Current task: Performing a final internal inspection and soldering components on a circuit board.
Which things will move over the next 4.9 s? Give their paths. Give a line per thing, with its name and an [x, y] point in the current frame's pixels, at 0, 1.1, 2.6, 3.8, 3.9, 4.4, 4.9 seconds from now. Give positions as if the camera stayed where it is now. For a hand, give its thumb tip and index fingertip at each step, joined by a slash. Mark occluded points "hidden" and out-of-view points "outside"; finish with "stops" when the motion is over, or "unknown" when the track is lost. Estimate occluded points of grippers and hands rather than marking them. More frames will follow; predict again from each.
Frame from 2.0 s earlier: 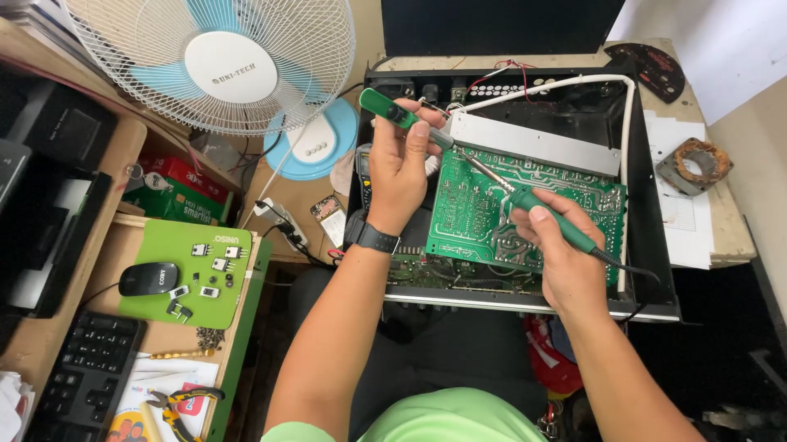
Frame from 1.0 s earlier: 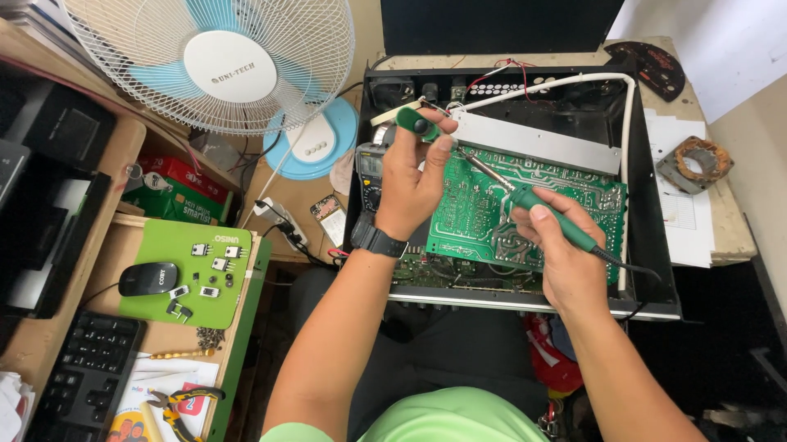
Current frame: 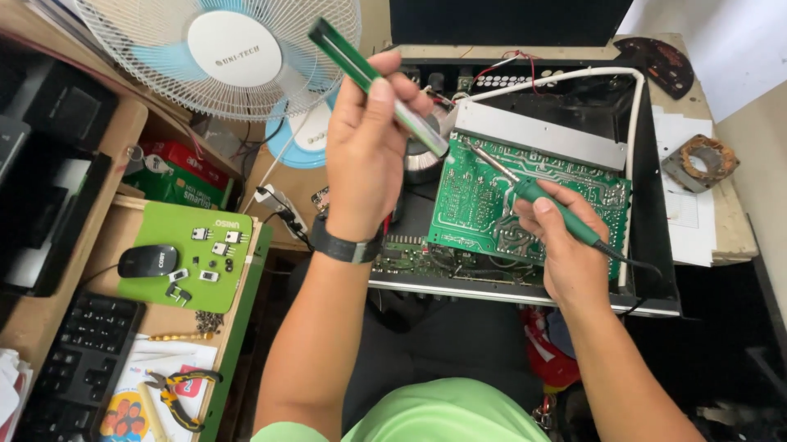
green and silver desoldering pump: [385, 96] [391, 162] [371, 189] [379, 114] stops
left hand: [380, 86]/[395, 59] [338, 98]/[388, 179] [382, 188]/[385, 146] [386, 115]/[377, 104] stops
right hand: [539, 200]/[537, 183] [563, 201]/[553, 189] [562, 193]/[553, 185] [556, 214]/[546, 198] stops

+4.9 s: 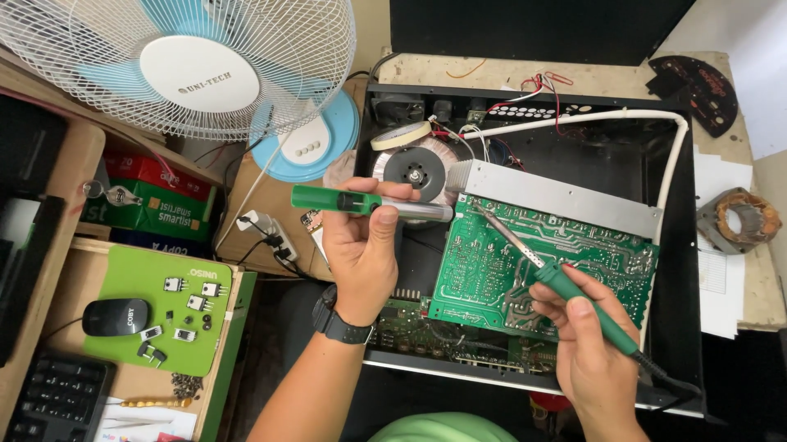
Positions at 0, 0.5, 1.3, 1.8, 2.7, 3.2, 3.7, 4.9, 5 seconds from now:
green and silver desoldering pump: [375, 205] [378, 205] [379, 202] [378, 211] [390, 220] [394, 222] [393, 219] [396, 211] [405, 206]
green-handled soldering iron: [553, 279] [554, 276] [555, 274] [535, 290] [456, 310] [444, 302] [443, 302] [435, 292] [436, 292]
left hand: [384, 209]/[376, 187] [387, 208]/[377, 187] [391, 205]/[377, 186] [387, 211]/[374, 192] [415, 220]/[390, 203] [412, 218]/[389, 202] [411, 217]/[389, 201] [414, 208]/[392, 189] [423, 204]/[405, 182]
right hand: [574, 299]/[562, 270] [571, 297]/[563, 269] [572, 294]/[562, 266] [535, 314]/[543, 279] [435, 331]/[441, 304] [421, 323]/[433, 294] [419, 322]/[432, 292] [407, 317]/[424, 285] [407, 318]/[424, 285]

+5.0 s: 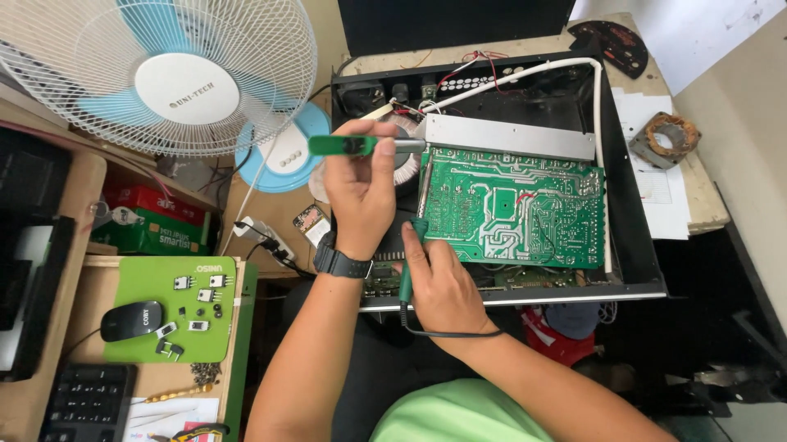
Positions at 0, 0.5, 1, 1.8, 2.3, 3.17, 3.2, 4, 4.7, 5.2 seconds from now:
green and silver desoldering pump: [373, 145] [389, 132] [410, 129] [415, 132] [418, 131] [450, 122] [454, 121] [329, 141] [332, 232] [357, 287]
green-handled soldering iron: [418, 233] [418, 233] [417, 233] [417, 232] [417, 232] [422, 248] [424, 252] [484, 249] [475, 251] [474, 246]
left hand: [387, 141]/[369, 124] [402, 130]/[393, 111] [425, 135]/[420, 114] [432, 138]/[426, 115] [437, 138]/[431, 114] [466, 130]/[450, 134] [466, 129]/[447, 140] [314, 130]/[327, 110] [265, 186]/[335, 252] [329, 260]/[361, 250]
right hand: [398, 264]/[406, 227] [395, 263]/[405, 226] [396, 263]/[405, 225] [396, 262]/[406, 224] [396, 262]/[406, 225] [402, 279]/[411, 242] [404, 286]/[412, 248] [474, 280]/[485, 243] [476, 279]/[482, 242] [478, 271]/[484, 237]

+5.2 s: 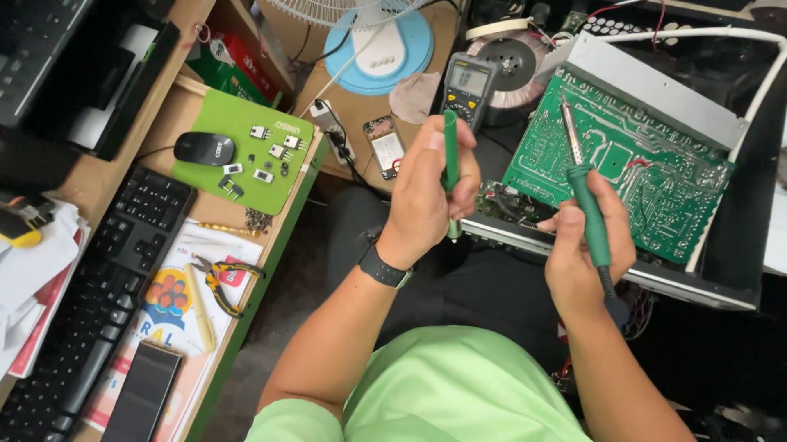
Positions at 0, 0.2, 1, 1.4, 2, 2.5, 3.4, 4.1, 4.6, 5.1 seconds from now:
green and silver desoldering pump: [453, 174] [437, 186] [452, 165] [495, 99] outside [494, 16] [497, 21] [500, 23] [496, 27] [494, 30]
green-handled soldering iron: [580, 182] [579, 183] [608, 188] [755, 123] [680, 138] [667, 145] [664, 145] [644, 150] [605, 152] [599, 164]
left hand: [437, 135]/[471, 138] [422, 157]/[453, 142] [439, 124]/[485, 135] [517, 57]/[532, 71] outside [517, 2]/[512, 8] [520, 11]/[516, 12] [524, 13]/[519, 13] [522, 15]/[517, 17] [518, 17]/[514, 19]
right hand: [574, 208]/[594, 176] [577, 209]/[594, 176] [628, 197]/[629, 172] [764, 133]/[767, 125] [704, 139]/[694, 138] [694, 147]/[684, 144] [686, 145]/[678, 142] [650, 164]/[657, 150] [587, 175]/[614, 149] [591, 185]/[621, 168]

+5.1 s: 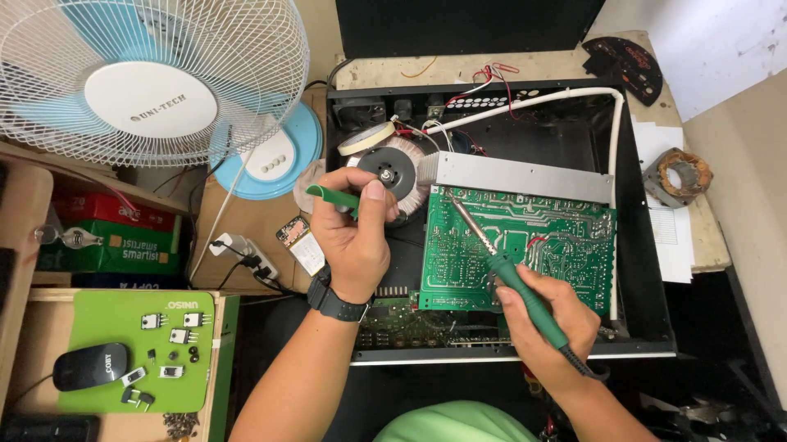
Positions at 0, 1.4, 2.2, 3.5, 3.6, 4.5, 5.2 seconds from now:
green-handled soldering iron: [504, 270] [523, 258] [530, 253] [529, 249] [531, 249] [529, 248] [528, 242]
right hand: [504, 294]/[524, 270] [529, 275]/[531, 254] [547, 265]/[537, 249] [553, 257]/[540, 243] [555, 257]/[541, 243] [549, 258]/[539, 241] [554, 248]/[534, 238]

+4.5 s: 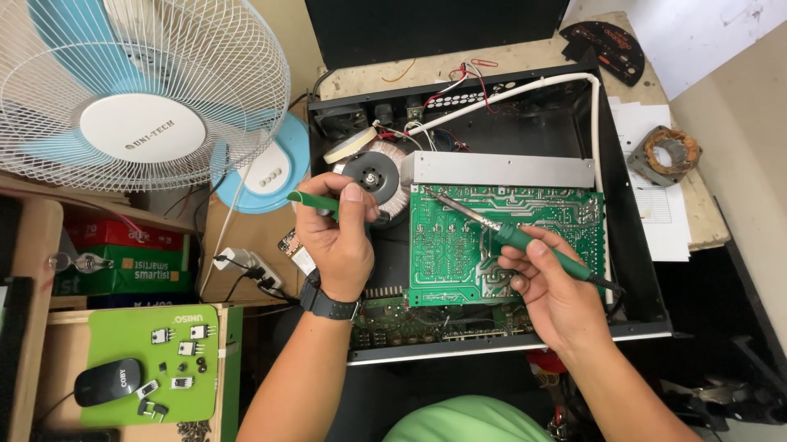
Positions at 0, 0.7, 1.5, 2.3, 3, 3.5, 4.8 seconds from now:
green and silver desoldering pump: [338, 205] [335, 205] [332, 205] [334, 206] [334, 205] [334, 204] [345, 164]
left hand: [352, 186]/[350, 182] [350, 186]/[347, 181] [347, 186]/[343, 182] [347, 185]/[343, 181] [350, 185]/[345, 181] [347, 184]/[344, 181] [343, 161]/[325, 139]

